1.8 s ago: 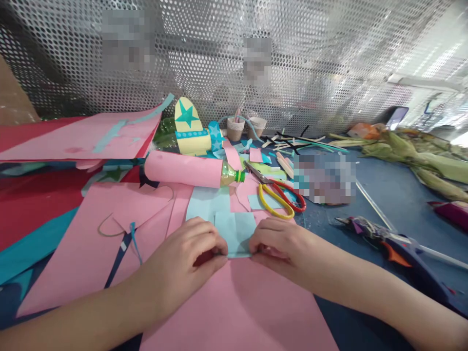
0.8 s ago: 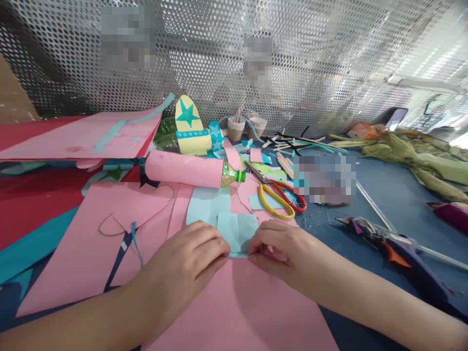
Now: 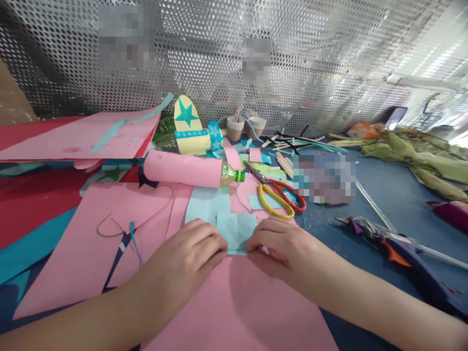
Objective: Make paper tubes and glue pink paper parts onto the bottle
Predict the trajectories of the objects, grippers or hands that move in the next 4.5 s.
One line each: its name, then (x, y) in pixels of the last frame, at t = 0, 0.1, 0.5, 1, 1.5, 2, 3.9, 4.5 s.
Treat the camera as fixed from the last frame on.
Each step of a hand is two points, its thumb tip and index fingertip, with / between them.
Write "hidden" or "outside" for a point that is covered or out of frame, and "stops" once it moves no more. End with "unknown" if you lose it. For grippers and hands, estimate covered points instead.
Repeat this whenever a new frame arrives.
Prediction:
small light blue paper piece: (236, 234) (236, 234) (236, 234) (236, 233) (236, 232) (235, 232) (226, 221) (228, 224)
left hand: (220, 246)/(228, 262) (220, 247)/(228, 260) (219, 248)/(228, 263) (218, 245)/(227, 257) (218, 245)/(226, 258) (217, 244)/(222, 253) unknown
right hand: (252, 250)/(249, 260) (251, 250)/(248, 261) (251, 253)/(250, 259) (251, 250)/(248, 259) (250, 247)/(248, 258) (251, 246)/(245, 254) (246, 238)/(247, 239) (244, 242)/(250, 241)

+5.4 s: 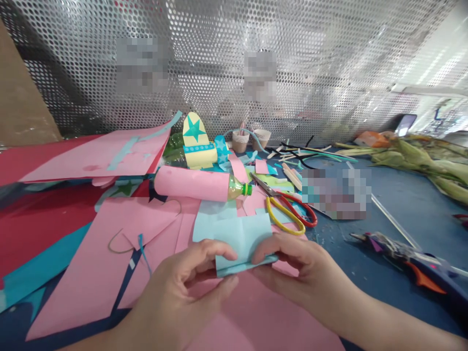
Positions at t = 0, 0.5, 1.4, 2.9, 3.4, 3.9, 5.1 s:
small light blue paper piece: (244, 244) (243, 243) (236, 230) (245, 259) (245, 254) (244, 252) (243, 242)
left hand: (232, 277)/(238, 267) (230, 275)/(237, 267) (229, 268)/(225, 232) (215, 262)/(230, 270) (223, 264)/(232, 270) (227, 265)/(235, 274) (233, 266)/(233, 278)

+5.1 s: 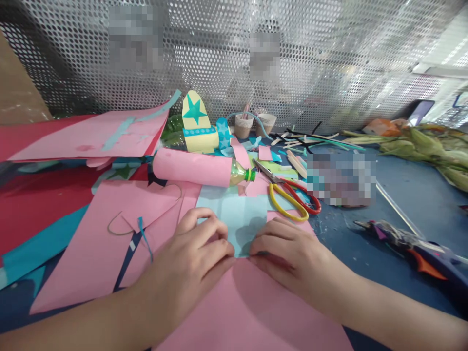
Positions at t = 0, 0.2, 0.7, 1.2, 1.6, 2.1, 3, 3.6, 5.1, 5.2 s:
left hand: (234, 250)/(234, 261) (235, 252)/(236, 265) (235, 251)/(235, 268) (238, 256)/(240, 265) (238, 249)/(242, 266) (232, 256)/(241, 262) (233, 252)/(244, 270) (235, 252)/(237, 266) (232, 253)/(241, 262) (232, 255)/(241, 263)

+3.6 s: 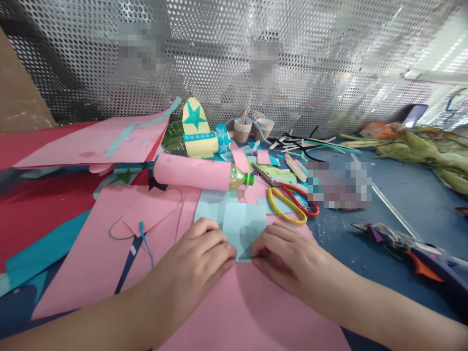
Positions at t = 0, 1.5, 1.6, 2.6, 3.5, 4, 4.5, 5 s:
left hand: (234, 255)/(237, 270) (232, 257)/(240, 265) (231, 258)/(240, 267) (230, 254)/(239, 260) (232, 252)/(235, 263) (232, 252)/(238, 265) (235, 251)/(239, 261) (228, 253)/(235, 261)
right hand: (258, 255)/(259, 266) (253, 254)/(254, 262) (254, 253)/(255, 262) (257, 249)/(256, 259) stops

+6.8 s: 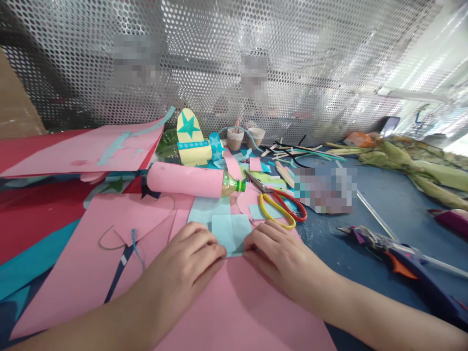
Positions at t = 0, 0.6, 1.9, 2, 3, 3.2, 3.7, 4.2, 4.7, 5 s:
small light blue paper piece: (231, 235) (231, 235) (233, 240) (234, 241) (234, 240) (234, 239) (234, 239) (237, 238) (239, 246) (242, 245)
left hand: (223, 255)/(229, 264) (219, 252)/(225, 261) (221, 250)/(225, 265) (222, 252)/(226, 267) (226, 254)/(230, 266) (222, 253)/(228, 267) (225, 251)/(230, 262) (214, 236)/(216, 245) (212, 244)/(216, 241) (208, 239)/(215, 236)
right hand: (248, 248)/(247, 257) (250, 247)/(247, 258) (249, 252)/(249, 261) (251, 254)/(250, 263) (251, 252)/(249, 263) (252, 250)/(250, 258) (252, 250)/(249, 259) (255, 233)/(249, 238) (260, 234)/(254, 241) (261, 222)/(243, 236)

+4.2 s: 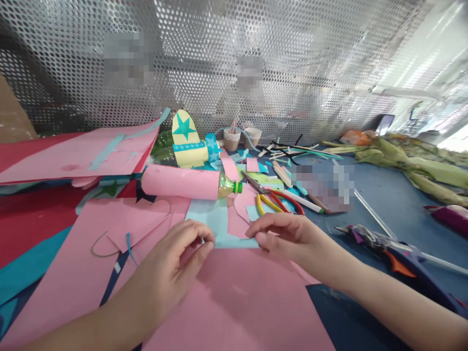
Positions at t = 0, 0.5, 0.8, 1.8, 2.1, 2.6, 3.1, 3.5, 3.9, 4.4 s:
small light blue paper piece: (234, 242) (235, 251) (238, 249) (231, 239) (230, 228) (231, 221) (228, 230) (227, 230) (227, 232) (227, 236)
left hand: (210, 240)/(212, 250) (208, 248)/(213, 245) (204, 244)/(212, 240) (204, 243)/(209, 235) (209, 244)/(211, 239) (200, 255)/(205, 251) (203, 259)/(209, 261) (204, 262)/(209, 266) (205, 265)/(210, 274) (209, 265)/(213, 275)
right hand: (251, 236)/(246, 241) (256, 238)/(251, 244) (256, 226)/(240, 240) (262, 236)/(257, 239) (264, 238)/(258, 247) (258, 240)/(253, 242) (250, 249)/(253, 251) (245, 256)/(245, 249) (246, 257)/(245, 254) (245, 255)/(243, 259)

